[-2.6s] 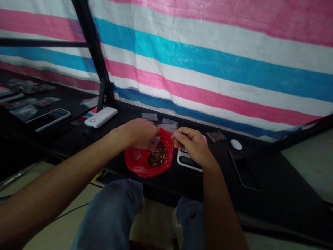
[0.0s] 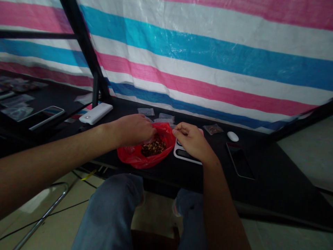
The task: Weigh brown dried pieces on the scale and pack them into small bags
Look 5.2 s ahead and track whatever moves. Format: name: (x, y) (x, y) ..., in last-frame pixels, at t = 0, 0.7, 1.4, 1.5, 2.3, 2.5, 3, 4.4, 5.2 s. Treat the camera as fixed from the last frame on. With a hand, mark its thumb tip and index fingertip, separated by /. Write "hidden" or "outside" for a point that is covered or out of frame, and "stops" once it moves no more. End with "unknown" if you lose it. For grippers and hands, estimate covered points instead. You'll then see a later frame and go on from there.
small clear zip bag: (149, 140) (160, 107) hidden hidden hidden hidden hidden hidden hidden
small clear zip bag: (213, 128) (210, 129) (218, 128) (218, 123) (159, 136) (162, 138) (158, 134) (150, 139) (148, 139)
left hand: (148, 136)/(148, 138) (164, 115)/(164, 107) (162, 101)/(160, 109) (160, 108)/(155, 122) (161, 137)/(153, 152) (165, 137)/(160, 152) (170, 155)/(167, 120) (146, 140)/(149, 134) (149, 133)/(147, 135)
right hand: (173, 131)/(173, 136) (208, 134)/(206, 127) (216, 125)/(214, 129) (221, 120)/(219, 124) (159, 140)/(158, 151) (161, 142)/(162, 151) (169, 139)/(171, 149) (175, 130)/(174, 130) (162, 143)/(155, 147)

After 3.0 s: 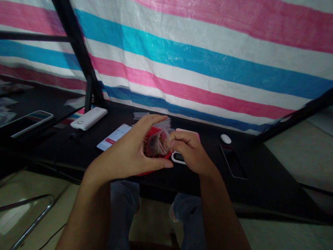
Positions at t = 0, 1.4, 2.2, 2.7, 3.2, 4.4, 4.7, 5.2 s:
red plastic bag of brown dried pieces: (149, 149) (145, 155) (143, 156) (141, 152) (142, 152) (149, 152) (151, 150) (151, 154)
small clear zip bag: (159, 140) (148, 145) (147, 144) (135, 138) (159, 119) (165, 127) stops
left hand: (172, 161)/(167, 126) (145, 145)/(147, 139) (148, 139)/(146, 140) (136, 142)/(138, 141) (160, 124)/(161, 121) (137, 147)/(132, 138) (139, 142)/(145, 126) (149, 139)/(150, 139)
right hand: (170, 145)/(172, 154) (174, 134)/(172, 135) (161, 148)/(155, 152) (148, 156)/(145, 146) (151, 149)/(148, 151) (159, 144)/(158, 146) (161, 145)/(158, 145) (161, 141)/(157, 141)

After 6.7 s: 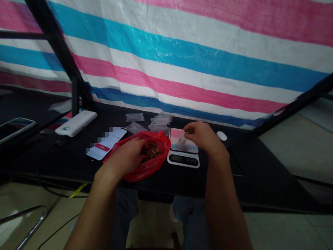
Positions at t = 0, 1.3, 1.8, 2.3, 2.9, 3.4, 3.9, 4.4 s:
red plastic bag of brown dried pieces: (146, 156) (144, 158) (144, 161) (142, 162) (142, 162) (148, 155) stops
left hand: (142, 154)/(149, 149) (148, 158)/(153, 146) (146, 150)/(153, 146) stops
right hand: (186, 135)/(181, 132) (156, 148)/(149, 151) (154, 148)/(150, 150) (150, 148)/(146, 148) (153, 147)/(149, 151) (188, 133)/(185, 133) (185, 135)/(181, 135) (186, 133)/(182, 131)

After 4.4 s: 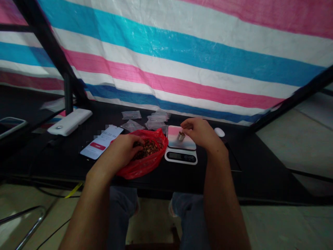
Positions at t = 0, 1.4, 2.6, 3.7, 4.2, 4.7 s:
red plastic bag of brown dried pieces: (145, 154) hidden (144, 154) (144, 155) (134, 161) (137, 159)
right hand: (183, 130)/(179, 128) (148, 146)/(142, 150) (183, 130)/(179, 128) (169, 132)/(164, 131) (140, 146)/(134, 147) (150, 146)/(146, 150)

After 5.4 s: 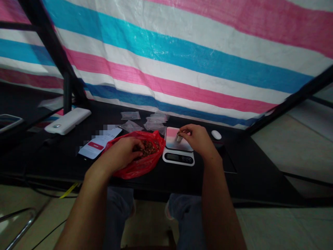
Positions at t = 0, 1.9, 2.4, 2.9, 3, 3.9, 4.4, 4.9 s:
red plastic bag of brown dried pieces: (142, 155) (127, 153) stops
left hand: (141, 152)/(145, 154) (143, 147)/(134, 147) (145, 146)/(138, 147) (143, 148)/(140, 147) (143, 149)/(141, 147) (146, 150)/(144, 152) (146, 150)/(145, 153) (148, 150)/(149, 153)
right hand: (180, 134)/(178, 132) (132, 150)/(130, 147) (136, 149)/(134, 146) (143, 143)/(137, 140) (155, 136)/(151, 133) (183, 135)/(180, 134) (187, 131)/(181, 130) (185, 131)/(182, 129)

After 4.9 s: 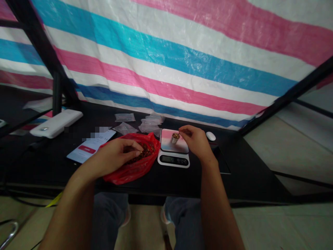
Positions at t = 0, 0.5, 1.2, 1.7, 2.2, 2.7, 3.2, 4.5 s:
small clear zip bag: (149, 128) (149, 128) (149, 128) (149, 128) (149, 128) (149, 128) hidden (166, 135)
left hand: (142, 153)/(143, 156) (151, 150)/(151, 151) (174, 131)/(178, 133) (172, 133)/(175, 135) (171, 134)/(176, 135) (173, 136)/(176, 134) (166, 126)/(170, 122) (169, 138)/(171, 128)
right hand: (180, 133)/(177, 131) (181, 132)/(178, 131) (184, 127)/(181, 127) (184, 129)/(181, 129) (183, 130)/(180, 130) (183, 130)/(180, 131) (186, 130)/(183, 130) (176, 142)/(177, 135)

